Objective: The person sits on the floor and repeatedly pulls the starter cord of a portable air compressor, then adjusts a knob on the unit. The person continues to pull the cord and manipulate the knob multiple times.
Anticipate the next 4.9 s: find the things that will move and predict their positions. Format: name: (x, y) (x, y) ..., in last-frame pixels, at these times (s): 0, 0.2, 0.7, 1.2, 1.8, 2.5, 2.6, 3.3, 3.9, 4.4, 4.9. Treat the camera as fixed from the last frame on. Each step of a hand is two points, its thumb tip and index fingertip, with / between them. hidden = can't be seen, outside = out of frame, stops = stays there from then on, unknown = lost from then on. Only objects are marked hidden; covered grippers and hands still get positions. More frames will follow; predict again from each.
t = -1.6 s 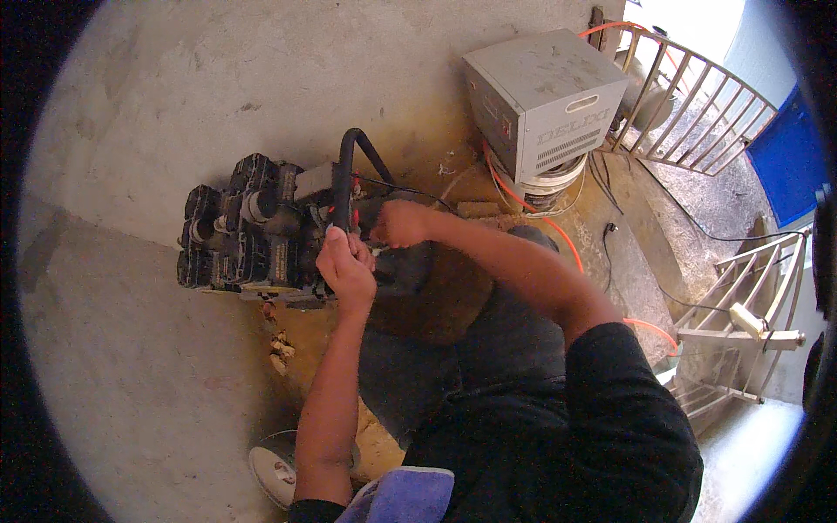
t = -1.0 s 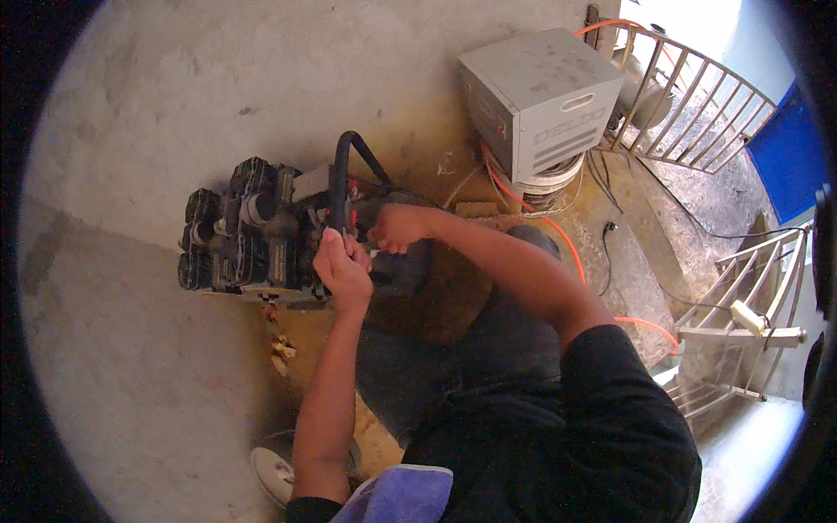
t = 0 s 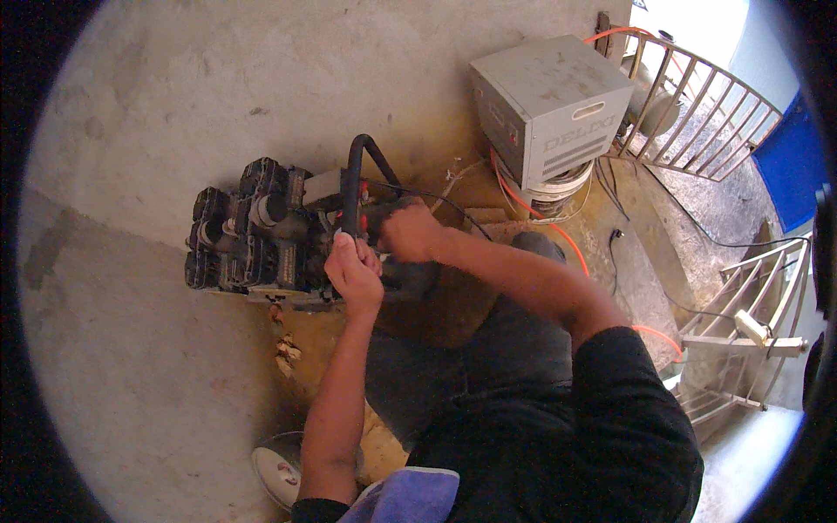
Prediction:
small dark metal air fitting: (382, 238) (382, 236) (383, 237) (373, 241) (376, 237) (389, 237) (389, 237) (440, 228) (530, 238) (441, 266) hidden
strip of white thread seal tape: hidden hidden hidden hidden hidden hidden hidden (409, 230) (407, 242) (407, 242) (388, 240)
right hand: (390, 245)/(400, 239) (391, 243)/(392, 232) (395, 255)/(394, 248) (386, 249)/(394, 250) (389, 247)/(381, 231) (398, 246)/(403, 233) (397, 245)/(398, 231) (429, 238)/(433, 226) (531, 250)/(532, 237) (444, 279)/(443, 271) (394, 242)/(398, 241)

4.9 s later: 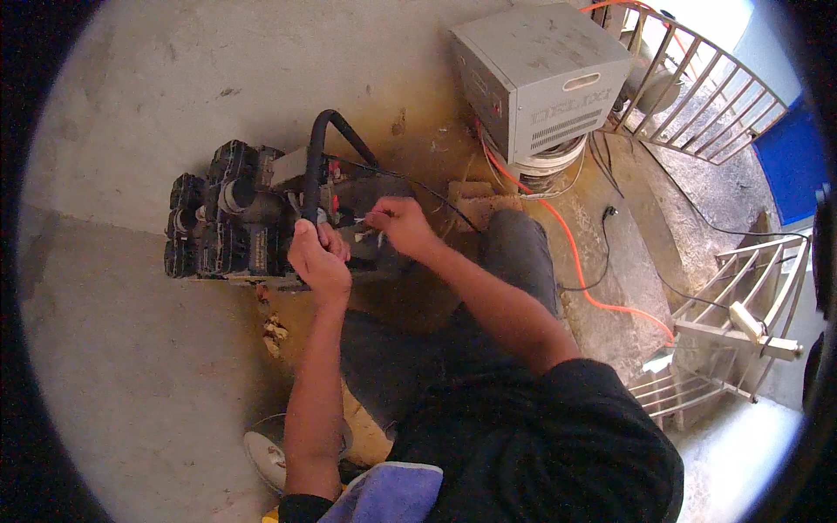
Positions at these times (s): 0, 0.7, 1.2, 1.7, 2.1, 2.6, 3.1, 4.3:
strip of white thread seal tape: (361, 220) (537, 195) hidden hidden hidden hidden hidden hidden
left hand: (297, 219)/(320, 244) (306, 223)/(325, 248) (301, 218)/(323, 245) (308, 223)/(327, 247) (308, 221)/(327, 248) (312, 223)/(330, 250) (326, 228)/(340, 249) (359, 193)/(367, 201)
right hand: (369, 221)/(373, 220) (559, 205)/(560, 201) (419, 185)/(423, 186) (348, 221)/(363, 239) (352, 230)/(366, 234) (372, 238)/(372, 230) (375, 242)/(380, 234) (423, 211)/(419, 197)

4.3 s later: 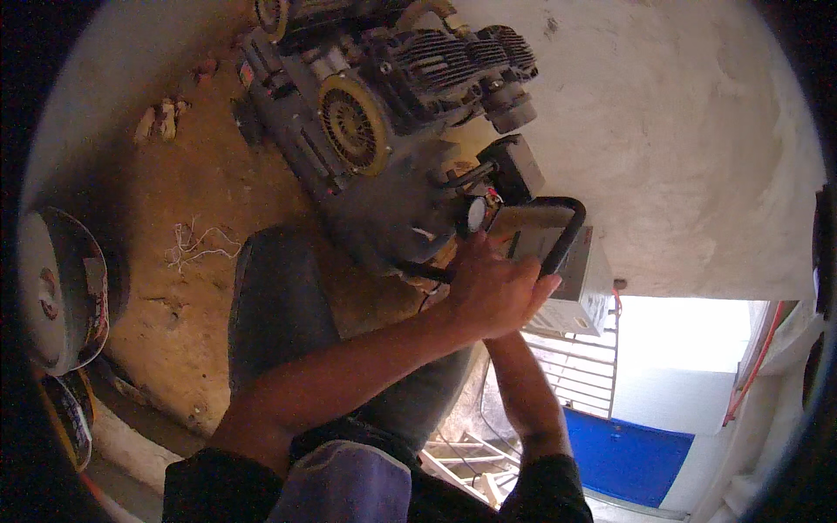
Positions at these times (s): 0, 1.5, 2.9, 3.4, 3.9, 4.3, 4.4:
left hand: (550, 275)/(524, 266) (496, 221)/(470, 239) (444, 205)/(433, 205) (451, 218)/(442, 213) (363, 294)/(360, 275) (393, 212)/(392, 206) (412, 211)/(412, 212)
right hand: (456, 261)/(464, 250) (415, 290)/(445, 284) (424, 292)/(444, 283) (423, 293)/(441, 283) (417, 290)/(434, 281) (406, 294)/(416, 287) (405, 293)/(412, 286)

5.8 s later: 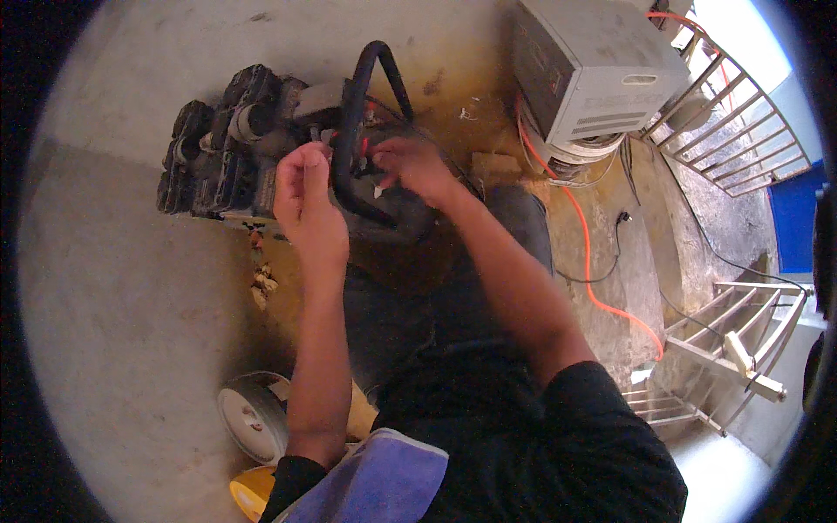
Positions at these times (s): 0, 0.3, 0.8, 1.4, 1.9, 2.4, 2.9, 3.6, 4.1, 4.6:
left hand: (313, 156)/(318, 147) (315, 150)/(333, 138) (311, 150)/(328, 137) (304, 153)/(328, 141) (302, 154)/(323, 140) (301, 153)/(325, 143) (304, 152)/(323, 139) (303, 154)/(332, 144) (298, 160)/(319, 146) (294, 166)/(319, 155)
right hand: (379, 160)/(379, 168) (372, 164)/(376, 176) (375, 177)/(378, 175) (369, 180)/(369, 179) (352, 177)/(352, 188) (369, 188)/(372, 188) (376, 202)/(379, 200) (449, 256)/(454, 256) (391, 179)/(386, 172) (375, 172)/(374, 178)

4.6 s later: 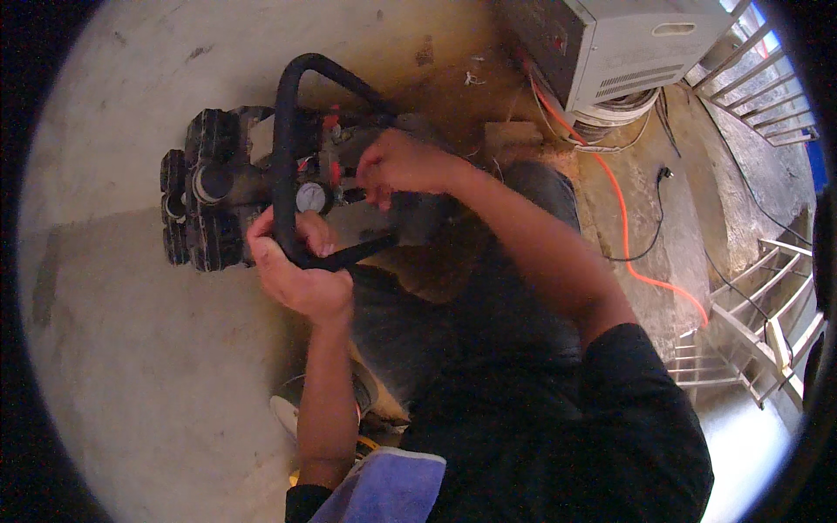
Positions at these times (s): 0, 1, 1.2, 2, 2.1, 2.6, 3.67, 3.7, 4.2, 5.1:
left hand: (255, 238)/(283, 207) (264, 235)/(290, 203) (262, 233)/(291, 200) (271, 218)/(297, 189) (272, 218)/(298, 189) (284, 209)/(311, 183) (399, 286)/(395, 276) (412, 291)/(408, 282) (457, 279)/(457, 276) (457, 283)/(456, 280)
right hand: (363, 189)/(364, 194) (369, 190)/(362, 186) (367, 200)/(367, 185) (362, 197)/(366, 198) (371, 196)/(372, 188) (361, 203)/(365, 188) (384, 176)/(371, 161) (390, 175)/(377, 160) (387, 176)/(390, 169) (400, 145)/(401, 143)

